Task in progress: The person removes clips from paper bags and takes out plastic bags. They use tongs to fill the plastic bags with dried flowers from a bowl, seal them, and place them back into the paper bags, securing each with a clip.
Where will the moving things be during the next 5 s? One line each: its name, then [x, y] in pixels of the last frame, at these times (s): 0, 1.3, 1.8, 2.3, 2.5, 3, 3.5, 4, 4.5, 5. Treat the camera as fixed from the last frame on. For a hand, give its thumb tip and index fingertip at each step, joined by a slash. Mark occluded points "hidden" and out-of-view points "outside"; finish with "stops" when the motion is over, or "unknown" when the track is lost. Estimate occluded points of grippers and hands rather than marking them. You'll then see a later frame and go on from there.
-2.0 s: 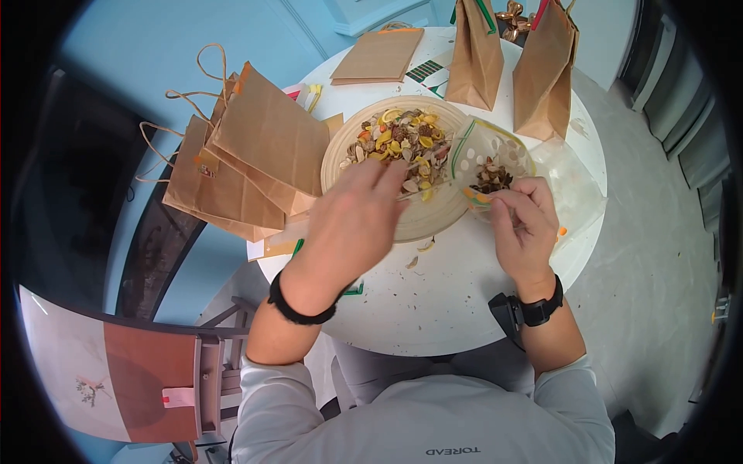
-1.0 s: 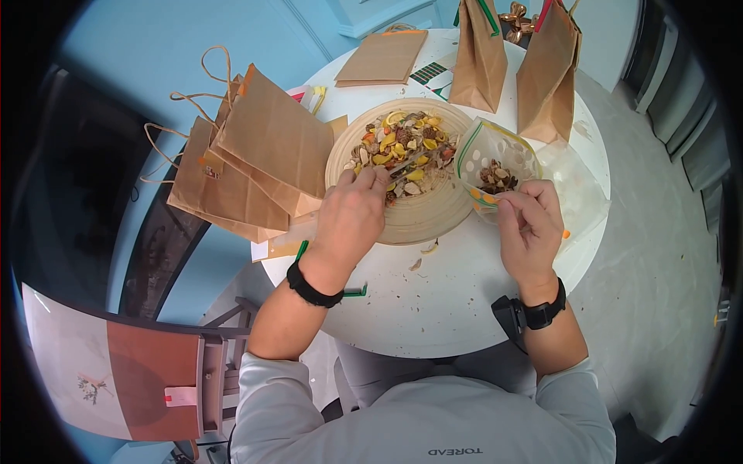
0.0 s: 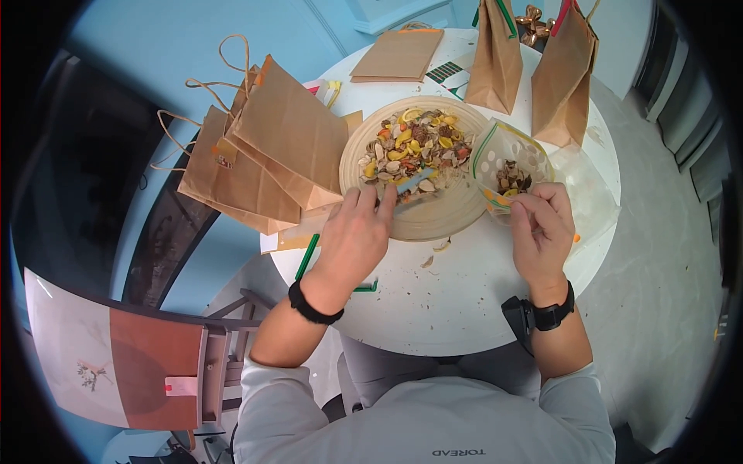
metal tongs: [404, 195] [455, 186] [374, 193] [375, 179] [380, 178] [474, 178] [416, 205] [392, 168] [397, 167] [488, 164]
left hand: [384, 221]/[390, 185] [429, 208]/[445, 172] [362, 222]/[361, 191] [365, 196]/[365, 176] [370, 193]/[372, 172] [457, 202]/[464, 165] [395, 230]/[400, 196] [382, 182]/[380, 160] [387, 184]/[388, 160] [449, 185]/[471, 153]

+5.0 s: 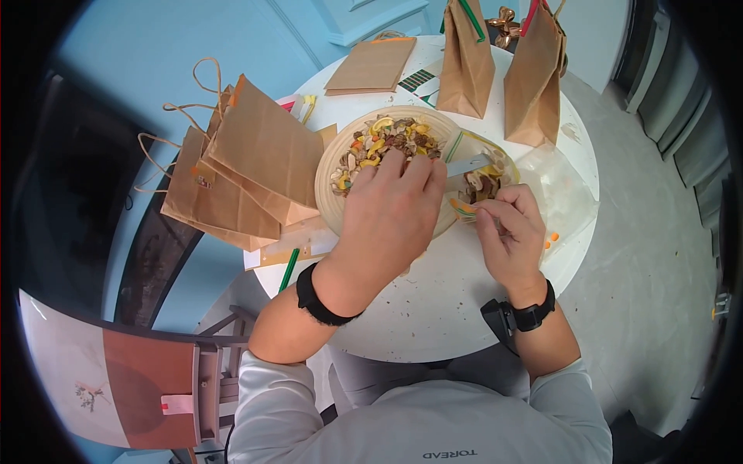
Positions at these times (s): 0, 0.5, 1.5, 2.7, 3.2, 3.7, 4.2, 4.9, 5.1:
metal tongs: [454, 172] [396, 215] [375, 170] [368, 164] [369, 168] [366, 174] [348, 136] [378, 131] [396, 125]
left hand: [416, 196]/[436, 162] [373, 237]/[378, 204] [361, 192]/[364, 169] [360, 196]/[356, 162] [363, 185]/[360, 167] [357, 204]/[356, 174] [341, 158]/[335, 139] [368, 143]/[359, 141] [386, 138]/[378, 136]

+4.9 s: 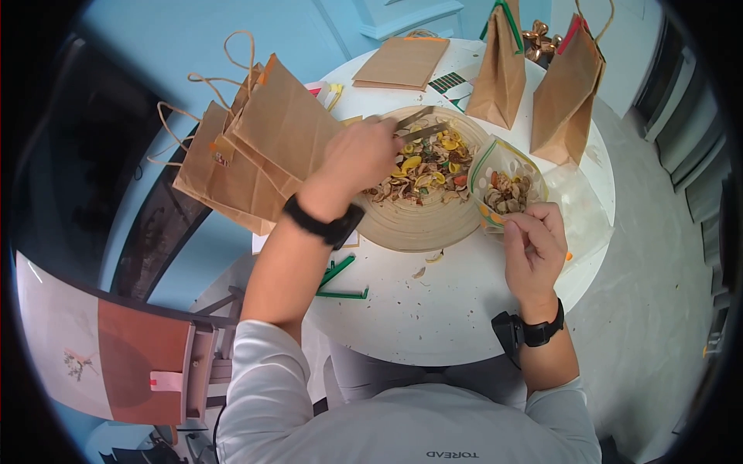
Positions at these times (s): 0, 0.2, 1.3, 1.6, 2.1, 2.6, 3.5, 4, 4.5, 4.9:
metal tongs: [410, 129] [427, 125] [424, 224] [415, 194] [400, 176] [457, 190] [390, 192] [400, 185] [419, 199] [369, 205]
left hand: [399, 140]/[389, 136] [416, 137]/[406, 134] [401, 241]/[406, 211] [403, 210]/[404, 185] [393, 194]/[394, 167] [432, 217]/[439, 178] [383, 201]/[385, 181] [391, 197]/[396, 169] [388, 227]/[399, 189] [355, 231]/[359, 204]

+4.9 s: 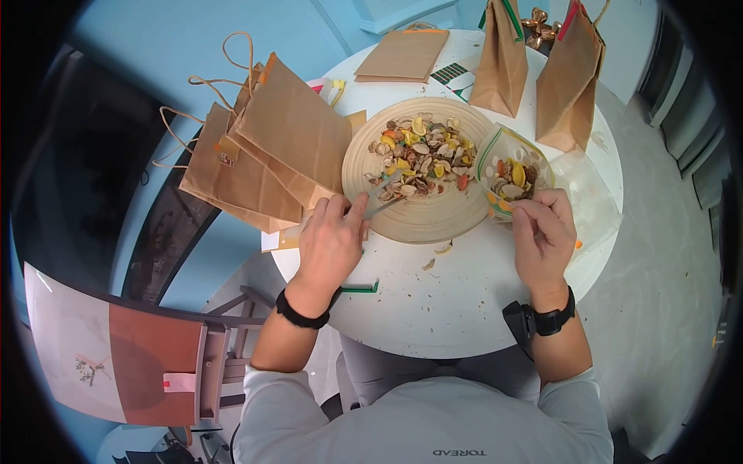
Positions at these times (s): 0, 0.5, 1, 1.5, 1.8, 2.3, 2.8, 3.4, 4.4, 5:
metal tongs: [376, 198] [382, 189] [447, 186] [376, 193] [378, 188] [450, 174] [362, 170] [394, 179] [399, 194] [370, 188]
left hand: [363, 225]/[365, 197] [373, 198]/[377, 180] [425, 210]/[437, 175] [370, 212]/[371, 188] [367, 203]/[370, 185] [434, 197]/[440, 167] [351, 186]/[344, 183] [384, 192]/[380, 178] [373, 218]/[376, 182] [356, 204]/[354, 190]

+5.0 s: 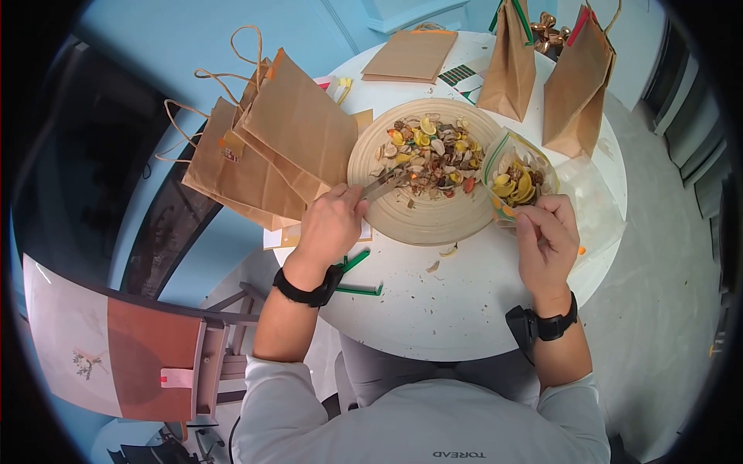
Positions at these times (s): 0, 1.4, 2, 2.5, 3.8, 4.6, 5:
metal tongs: [376, 188] [398, 183] [404, 172] [470, 185] hidden [381, 266] [381, 266]
clear zip bag with orange dots: [519, 179] hidden [519, 179] [524, 180] [438, 335] [440, 311] [440, 317]
left hand: [362, 204]/[359, 190] [389, 203]/[391, 175] [391, 189]/[388, 171] [443, 202]/[449, 170] [387, 316]/[370, 256] [371, 287]/[369, 274] [373, 319]/[344, 295]

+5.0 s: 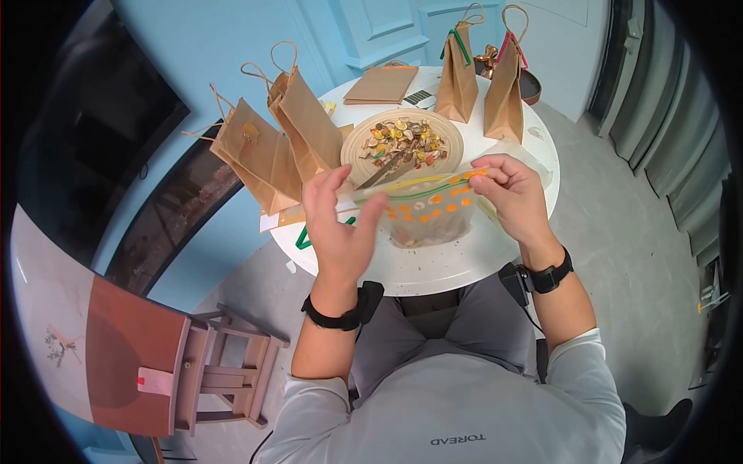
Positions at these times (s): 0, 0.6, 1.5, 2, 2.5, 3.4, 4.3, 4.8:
clear zip bag with orange dots: [425, 209] [464, 220] [465, 227] [450, 226] [439, 229] [430, 233] [443, 246] [444, 237]
left hand: [382, 195]/[364, 174] [461, 201]/[458, 189] [467, 206]/[462, 199] [436, 210]/[431, 205] [408, 216]/[403, 210] [371, 224]/[367, 217] [419, 235]/[419, 227] [376, 239]/[373, 235]
right hand: [473, 181]/[470, 166] [475, 193]/[471, 188] [480, 197]/[474, 193] [489, 190]/[484, 184] [493, 186]/[488, 181] unknown

